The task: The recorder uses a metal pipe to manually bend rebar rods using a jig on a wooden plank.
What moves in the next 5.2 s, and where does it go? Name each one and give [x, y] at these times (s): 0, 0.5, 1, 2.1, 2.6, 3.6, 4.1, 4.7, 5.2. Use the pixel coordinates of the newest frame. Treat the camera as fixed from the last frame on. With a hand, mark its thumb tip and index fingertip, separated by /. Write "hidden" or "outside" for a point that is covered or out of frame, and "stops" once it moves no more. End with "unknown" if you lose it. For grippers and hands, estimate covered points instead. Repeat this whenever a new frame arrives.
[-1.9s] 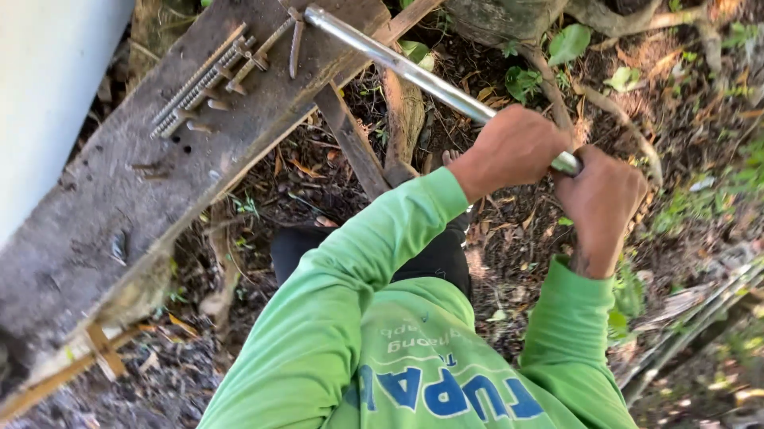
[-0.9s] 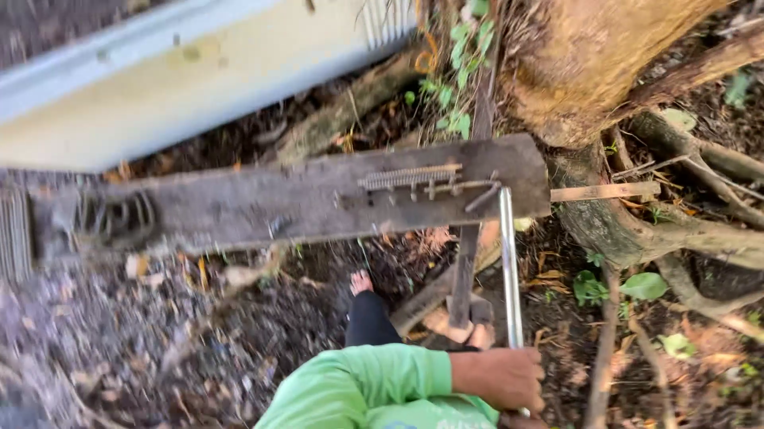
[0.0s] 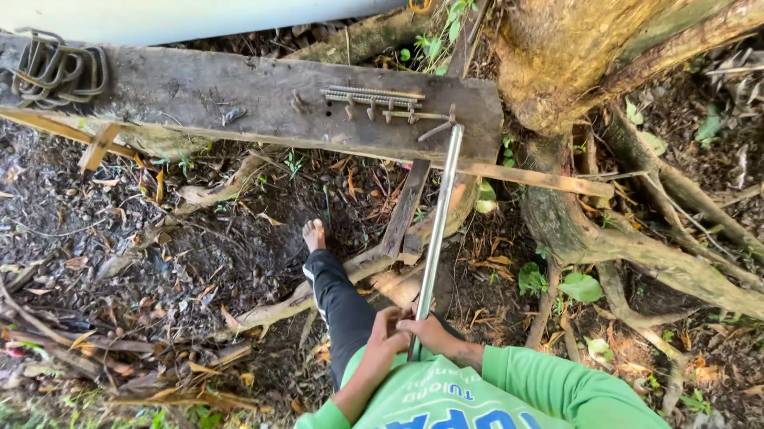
shiny metal pipe: [437, 238] [438, 237] [446, 228] [474, 239] [426, 232] [358, 243] [377, 206] [391, 212] [398, 212]
short bent rebar rod: [423, 116] [423, 124] [433, 128] [506, 130] [471, 118] [435, 114] stops
left hand: [405, 335]/[400, 310] [431, 348]/[425, 323] [425, 364]/[438, 351] [429, 348]/[420, 345] [400, 355]/[396, 353] [379, 349]/[374, 348] [388, 330]/[380, 332] [384, 303]/[382, 320] [385, 310]/[375, 327]
right hand: [401, 326]/[402, 321] [400, 308]/[405, 311] [407, 316]/[413, 320] [461, 244]/[452, 252] [466, 120]/[457, 117] [447, 118]/[447, 115] [442, 118]/[443, 115] [437, 125]/[440, 124] [437, 121]/[439, 121]

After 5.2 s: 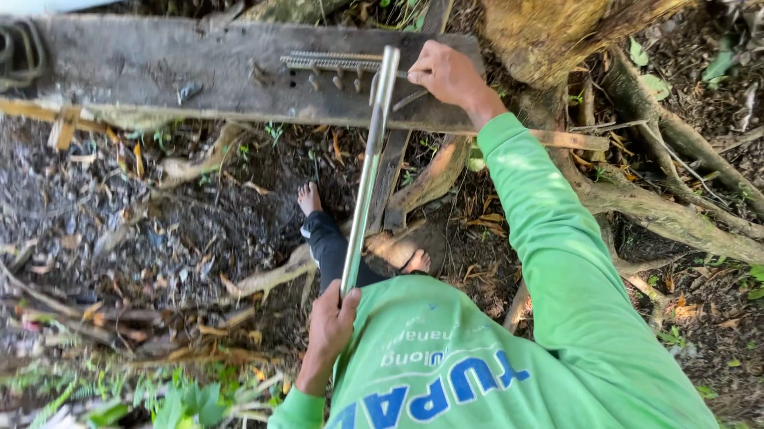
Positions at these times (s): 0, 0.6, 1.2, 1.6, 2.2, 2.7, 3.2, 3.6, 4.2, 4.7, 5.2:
shiny metal pipe: [368, 185] [339, 178] [436, 179] [564, 148] [587, 156] [600, 138] [575, 123] [566, 129] [564, 131] [556, 138] [544, 160]
short bent rebar rod: [402, 74] [407, 89] [407, 89] [421, 91] [418, 90] [420, 89] [419, 88] stops
left hand: [356, 288]/[348, 304] [341, 299]/[339, 313] [399, 283]/[394, 288] [394, 118]/[378, 107] [381, 110]/[379, 107] [382, 111]/[381, 109] [384, 111]/[384, 108] [386, 111]/[384, 108] [387, 105]/[386, 103] [388, 105]/[387, 102] [390, 99]/[391, 97]
right hand: [409, 78]/[411, 78] [438, 65]/[435, 58] [458, 145]/[442, 140] [552, 180]/[547, 176] [566, 155]/[576, 157] [573, 139]/[582, 129] [552, 128]/[559, 122] [545, 133]/[553, 126] [548, 140]/[557, 130] [640, 175]/[647, 177] [627, 221]/[630, 229]

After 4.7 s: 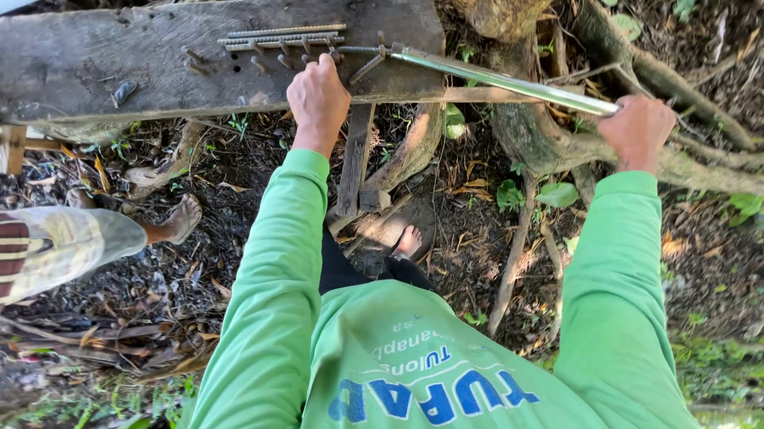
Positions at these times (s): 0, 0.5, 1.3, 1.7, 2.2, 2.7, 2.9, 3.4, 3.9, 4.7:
shiny metal pipe: [519, 86] [509, 111] [497, 116] [531, 153] [431, 180] [400, 196] [407, 193] [409, 193] [411, 203] [379, 185]
short bent rebar rod: [361, 50] [355, 46] [355, 37] [352, 40] [349, 45] [339, 61] [346, 53] [342, 50] [361, 47] [400, 35]
left hand: [329, 74]/[327, 71] [328, 67]/[328, 64] [618, 190]/[595, 190] [609, 212]/[584, 208] [457, 312]/[450, 286] [422, 270]/[417, 253] [430, 237]/[421, 220] [429, 231]/[424, 228] [430, 243]/[419, 240] [356, 243]/[359, 228]
right hand: [608, 114]/[615, 115] [597, 165]/[601, 173] [602, 177]/[589, 190] [582, 197]/[581, 210] [442, 292]/[445, 292] [412, 295]/[416, 305] [412, 307]/[415, 306] [415, 303]/[420, 302] [405, 298]/[407, 301] [309, 290]/[328, 273]

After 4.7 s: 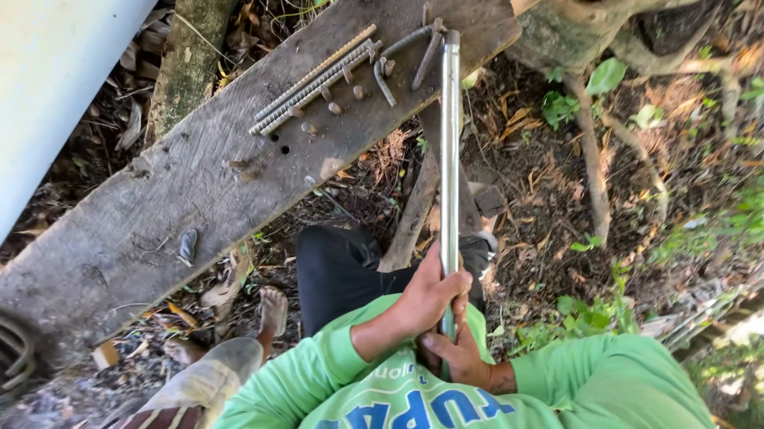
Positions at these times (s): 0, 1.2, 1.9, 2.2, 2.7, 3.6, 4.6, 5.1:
shiny metal pipe: [450, 203] [353, 236] [383, 267] [389, 272] [385, 267] [401, 264] [435, 216] [439, 212]
short bent rebar rod: [406, 42] [342, 81] [342, 81] [342, 81] [338, 81] [340, 81] [377, 62] [339, 81]
left hand: [468, 278]/[460, 261] [439, 269]/[429, 263] [412, 301]/[411, 303] [421, 303]/[414, 305] [423, 305]/[417, 309] [436, 298]/[433, 301] [488, 248]/[488, 246] [501, 240]/[498, 239]
right hand: [430, 335]/[437, 308] [509, 274]/[508, 261] [372, 233]/[373, 240] [367, 238]/[371, 240] [375, 112]/[369, 75] [380, 107]/[387, 81] [390, 98]/[397, 75] [393, 41]/[385, 3]

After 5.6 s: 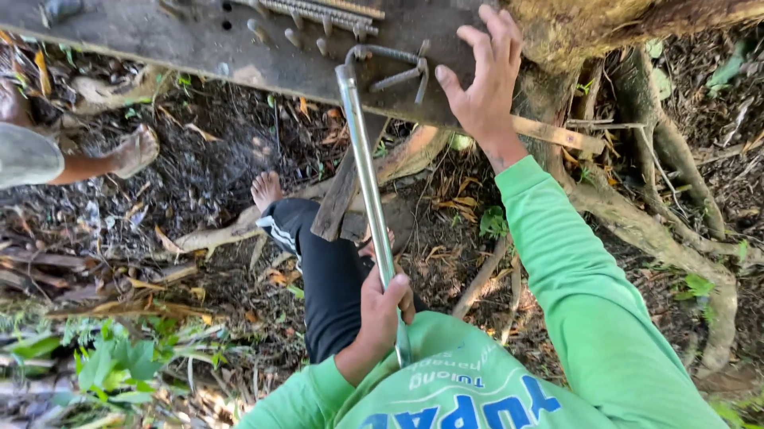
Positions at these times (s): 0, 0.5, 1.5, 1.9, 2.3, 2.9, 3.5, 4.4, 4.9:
shiny metal pipe: [376, 214] [381, 218] [347, 236] [333, 249] [314, 220] [188, 95] [152, 184] [298, 128] [310, 130]
short bent rebar rod: [390, 54] [395, 52] [404, 46] [404, 36] [399, 28] [399, 31] [398, 35] [403, 35] [406, 32]
left hand: [404, 276]/[400, 281] [407, 276]/[406, 279] [363, 283]/[354, 281] [342, 280]/[348, 264] [317, 279]/[306, 262] [150, 199]/[137, 184] [130, 214]/[122, 190] [291, 238]/[275, 234] [289, 227]/[272, 232]
right hand: [437, 71]/[462, 33] [449, 66]/[471, 34] [463, 57]/[488, 35] [452, 61]/[476, 33] [407, 78]/[429, 16] [413, 83]/[430, 17] [414, 81]/[427, 22] [414, 92]/[437, 22] [418, 90]/[439, 20]

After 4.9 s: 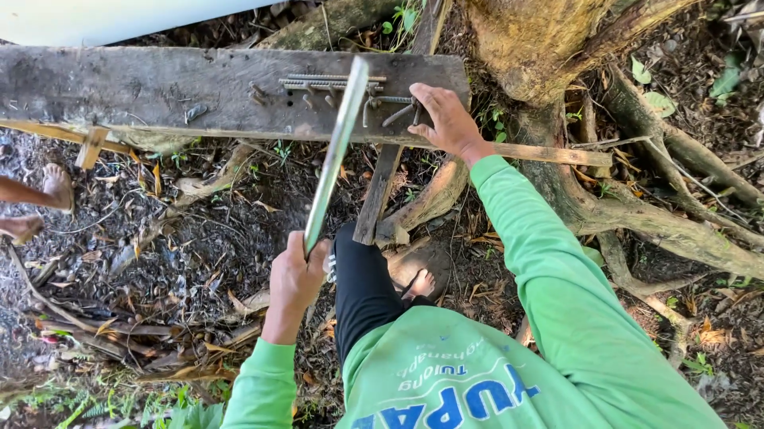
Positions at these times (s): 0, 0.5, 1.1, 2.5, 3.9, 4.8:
shiny metal pipe: [331, 169] [321, 150] [322, 190] [371, 235] [347, 239] [614, 157]
left hand: [323, 241]/[312, 248] [318, 230]/[306, 238] [312, 257]/[304, 263] [392, 294]/[391, 259] [341, 290]/[331, 261] outside
right hand: [408, 134]/[410, 85] [409, 131]/[412, 84] [407, 134]/[412, 86] [410, 132]/[413, 92] [463, 83]/[477, 74] [459, 89]/[475, 74]

